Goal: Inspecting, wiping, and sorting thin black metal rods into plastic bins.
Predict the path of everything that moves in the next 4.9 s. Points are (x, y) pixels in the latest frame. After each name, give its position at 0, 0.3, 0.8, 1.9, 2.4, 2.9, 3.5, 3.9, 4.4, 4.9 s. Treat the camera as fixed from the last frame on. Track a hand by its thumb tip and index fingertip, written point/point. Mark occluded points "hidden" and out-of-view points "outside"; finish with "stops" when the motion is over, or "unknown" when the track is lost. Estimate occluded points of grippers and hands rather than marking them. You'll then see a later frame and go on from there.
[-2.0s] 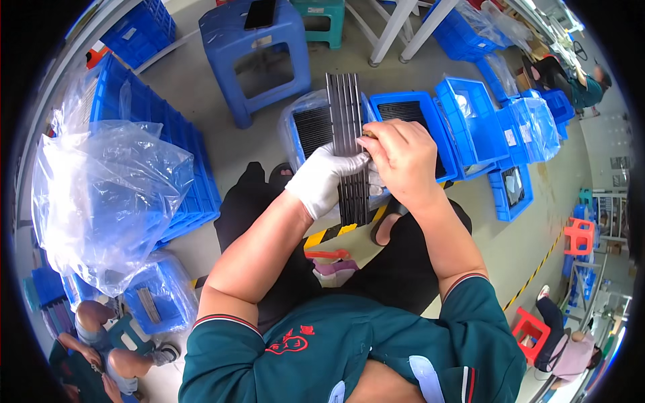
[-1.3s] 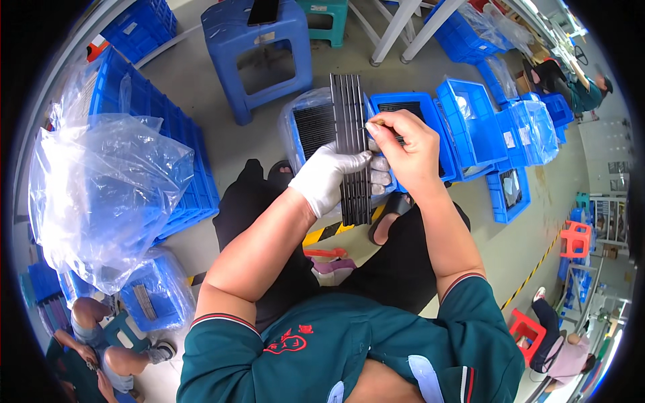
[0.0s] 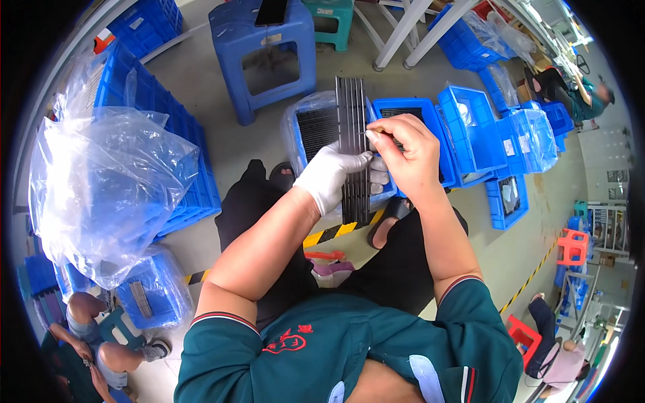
small thin metal blade tool: (368, 129) (367, 129) (366, 128) (361, 138) (362, 134) (354, 142) (354, 133) (355, 136) (355, 140) (369, 129)
left hand: (368, 153)/(374, 139) (368, 155)/(374, 141) (369, 153)/(374, 142) (370, 157)/(378, 149) (369, 157)/(376, 146) (370, 163)/(377, 149) (370, 160)/(374, 150) (367, 166)/(368, 162) (371, 160)/(376, 149) (367, 141)/(374, 137)
right hand: (375, 134)/(375, 127) (373, 133)/(373, 126) (371, 132)/(372, 126) (369, 142)/(368, 134) (363, 138)/(365, 131) (358, 144)/(360, 136) (357, 135)/(359, 131) (347, 147)/(349, 145) (361, 141)/(361, 135) (376, 132)/(379, 129)

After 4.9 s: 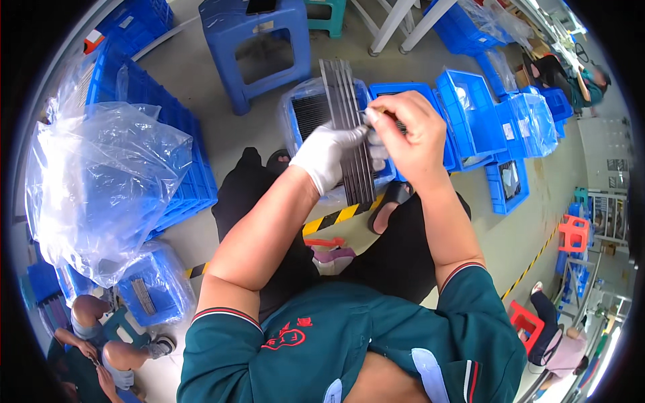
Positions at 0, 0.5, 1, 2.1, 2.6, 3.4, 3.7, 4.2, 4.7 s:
bundle of thin black rods: (348, 132) (328, 119) (331, 122) (328, 122) stops
small thin metal blade tool: (367, 111) (364, 123) (355, 132) (348, 131) (347, 127) (347, 126) (346, 130) (345, 130) hidden
left hand: (365, 124)/(373, 120) (330, 100)/(350, 104) (342, 108)/(351, 106) (337, 105)/(346, 104) stops
right hand: (374, 114)/(377, 110) (365, 128)/(366, 122) (360, 136)/(362, 132) (353, 134)/(355, 130) (350, 131)/(354, 127) (350, 131)/(352, 125) (348, 132)/(349, 126) stops

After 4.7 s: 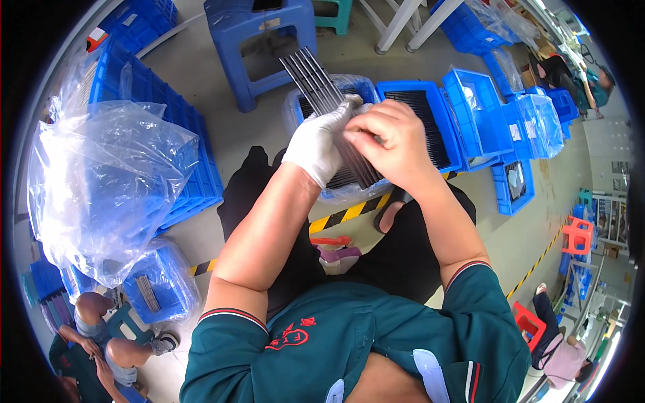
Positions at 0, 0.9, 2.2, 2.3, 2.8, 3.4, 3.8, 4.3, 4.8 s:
bundle of thin black rods: (332, 118) (327, 116) (407, 118) (402, 115) (409, 130) (410, 128) (410, 128) (410, 128) hidden
small thin metal blade tool: hidden hidden (477, 220) (479, 219) (487, 205) (487, 207) (487, 207) (488, 213) (489, 218)
left hand: (343, 102)/(357, 99) (342, 106)/(351, 102) (410, 129)/(405, 123) (406, 126)/(401, 119) (409, 127)/(407, 122) (408, 122)/(407, 117) (409, 121)/(409, 119) (411, 127)/(412, 125) (419, 137)/(421, 130)
right hand: (352, 134)/(355, 128) (343, 140)/(345, 136) (476, 228)/(483, 215) (479, 227)/(485, 214) (491, 213)/(492, 205) stops

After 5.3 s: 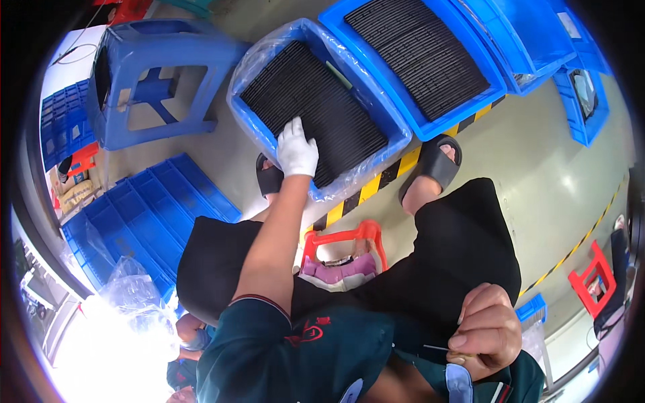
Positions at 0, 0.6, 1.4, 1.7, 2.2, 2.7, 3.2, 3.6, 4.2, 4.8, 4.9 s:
bundle of thin black rods: hidden hidden (296, 104) (291, 102) (290, 151) (216, 268) (181, 281) (196, 240) (191, 267) (261, 292) (262, 293)
small thin metal blade tool: (438, 349) (426, 346) (433, 349) (435, 347) (410, 294) (321, 303) (215, 299) (239, 235) (201, 228) (189, 217) (188, 218)
left hand: (311, 140)/(296, 119) (312, 123)/(307, 107) (302, 105)/(300, 101) (303, 101)/(302, 99) (262, 127)/(275, 115) (164, 248)/(166, 259) (156, 265)/(149, 251) (166, 229)/(160, 210) (186, 274)/(178, 238) (258, 320)/(287, 291) (258, 320)/(288, 291)
right hand: (436, 355)/(447, 342) (426, 359)/(436, 342) (435, 358)/(444, 341) (435, 356)/(447, 339) (423, 301)/(429, 290) (297, 263)/(296, 244) (236, 315)/(228, 301) (270, 252)/(259, 234) (220, 256)/(205, 212) (196, 239)/(190, 188) (198, 240)/(191, 192)

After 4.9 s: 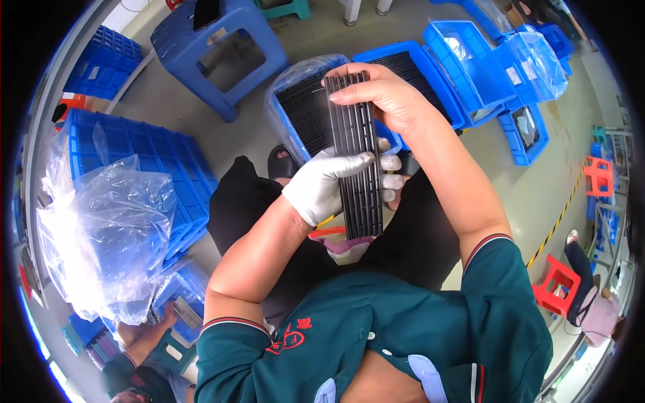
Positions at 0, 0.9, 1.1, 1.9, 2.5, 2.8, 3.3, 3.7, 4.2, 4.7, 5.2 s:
bundle of thin black rods: (356, 154) (357, 154) (356, 153) (349, 151) (343, 146) (343, 147) (328, 141) (321, 139) (321, 134) stops
small thin metal blade tool: (319, 90) hidden hidden hidden hidden hidden (353, 89) (339, 103) (319, 117) (324, 102) (322, 106)
left hand: (369, 153)/(385, 144) (371, 150)/(388, 140) (371, 154)/(383, 139) (364, 153)/(374, 137) (360, 149)/(369, 132) (361, 151)/(368, 131) (347, 139)/(355, 122) (338, 132)/(347, 119) stops
right hand: (333, 96)/(324, 80) (350, 85)/(341, 73) (351, 87)/(343, 77) (338, 93)/(336, 82) (345, 83)/(342, 78) (342, 88)/(342, 81) (363, 75)/(352, 75) (340, 101)/(333, 94) (324, 119)/(332, 109) (330, 104)/(330, 98) (330, 107)/(331, 101)

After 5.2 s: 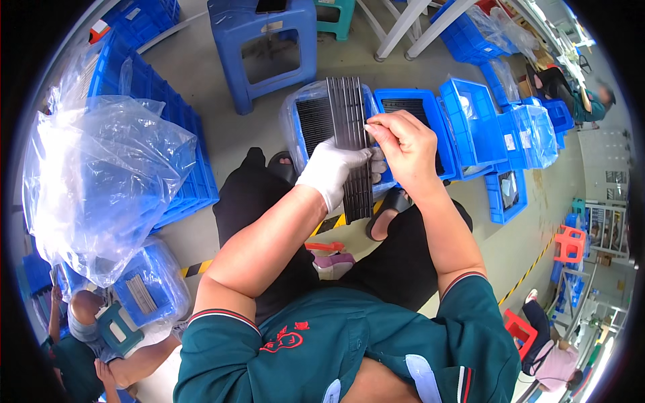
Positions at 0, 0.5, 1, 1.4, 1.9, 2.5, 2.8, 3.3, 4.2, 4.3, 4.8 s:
small thin metal blade tool: (366, 124) (360, 128) (358, 129) (356, 133) (364, 124) (362, 129) (364, 123) (362, 127) (365, 125) stops
right hand: (372, 127)/(374, 122) (367, 131)/(371, 125) (364, 132)/(367, 125) (362, 136)/(367, 132) (368, 127)/(371, 122) (368, 133)/(371, 126) (366, 128)/(368, 121) (366, 130)/(369, 122) (366, 128)/(370, 122) (367, 130)/(372, 123) (369, 136)/(374, 127)

